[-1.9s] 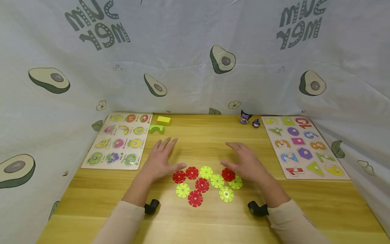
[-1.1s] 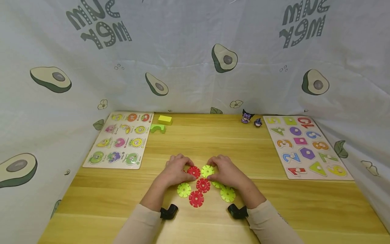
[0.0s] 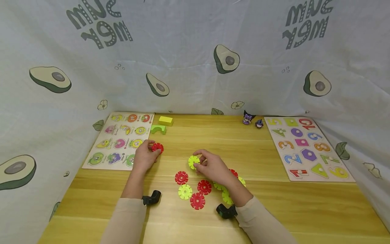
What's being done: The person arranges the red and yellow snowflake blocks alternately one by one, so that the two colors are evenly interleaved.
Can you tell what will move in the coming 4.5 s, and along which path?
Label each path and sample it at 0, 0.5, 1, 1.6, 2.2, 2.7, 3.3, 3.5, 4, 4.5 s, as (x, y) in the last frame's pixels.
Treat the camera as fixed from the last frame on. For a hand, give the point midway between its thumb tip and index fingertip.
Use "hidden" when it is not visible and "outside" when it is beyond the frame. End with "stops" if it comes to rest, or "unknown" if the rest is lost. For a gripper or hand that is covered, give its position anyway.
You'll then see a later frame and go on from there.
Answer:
yellow snowflake block: (194, 162) (177, 151) (170, 146) stops
red snowflake block: (182, 178) (182, 178) (182, 178) (182, 178) (182, 178) (183, 178) (184, 149) (180, 146) stops
left hand: (164, 147) (164, 147) (162, 145) (165, 145) (178, 145) (177, 146) (177, 146) (177, 146) (178, 145) (188, 147)
right hand: (200, 162) (182, 149) (176, 144) (177, 146) (187, 175) (188, 179) (190, 147) (188, 144) (187, 144) (189, 186)

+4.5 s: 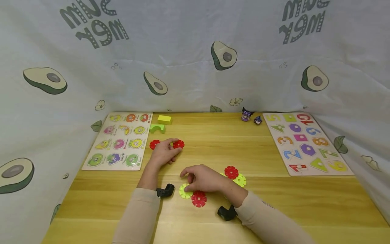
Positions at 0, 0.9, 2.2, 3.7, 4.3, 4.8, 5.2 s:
yellow snowflake block: (186, 191) (187, 185) (189, 145) stops
red snowflake block: (199, 199) (199, 199) (199, 199) (201, 200) (204, 157) (201, 145) (201, 145)
left hand: (187, 145) (186, 145) (187, 145) (200, 145) (199, 145) unknown
right hand: (189, 185) (191, 184) (199, 144) (207, 203) (211, 155) (210, 143) (210, 144)

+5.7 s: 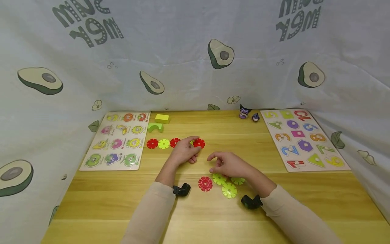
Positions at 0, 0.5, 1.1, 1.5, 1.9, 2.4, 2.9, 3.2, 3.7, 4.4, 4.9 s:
yellow snowflake block: (219, 178) (219, 177) (216, 167) (212, 143) stops
red snowflake block: (205, 184) (205, 184) (205, 184) (205, 184) (205, 184) (205, 184) (205, 184) (205, 183) (209, 185) (225, 142) (222, 143)
left hand: (207, 144) (208, 143) (208, 143) (208, 143) (207, 143) (212, 143) (221, 143) stops
right hand: (216, 167) (224, 179) (223, 165) (221, 141) (220, 140) (216, 159) (209, 186) (211, 186) (216, 185) (233, 140) (232, 141)

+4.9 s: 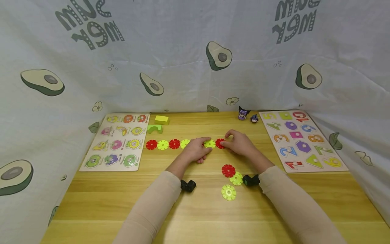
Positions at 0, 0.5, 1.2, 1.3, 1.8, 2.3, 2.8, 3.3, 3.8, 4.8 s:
yellow snowflake block: (229, 192) (229, 192) (230, 193) (230, 194) (234, 174) (235, 143) stops
red snowflake block: (229, 171) (229, 171) (229, 171) (229, 171) (229, 171) (229, 171) (229, 171) (229, 171) (229, 171) (247, 149)
left hand: (220, 144) (229, 145) (232, 144) (232, 145) (232, 145) (232, 145) (232, 145) (235, 145) (243, 146) (243, 146)
right hand: (230, 141) (235, 169) (235, 195) (236, 196) (240, 174) (244, 142) (244, 143) (241, 155) (236, 172) (256, 146)

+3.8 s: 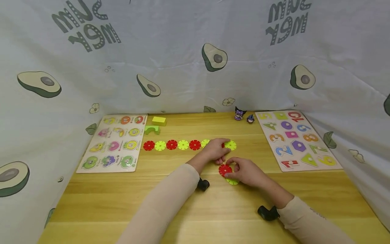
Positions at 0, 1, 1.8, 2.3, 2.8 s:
red snowflake block: (225, 170) (243, 149) (241, 145) stops
left hand: (239, 146) (239, 146) (239, 146) (248, 145) (250, 146)
right hand: (233, 172) (252, 146) (252, 144) (241, 177) (243, 180)

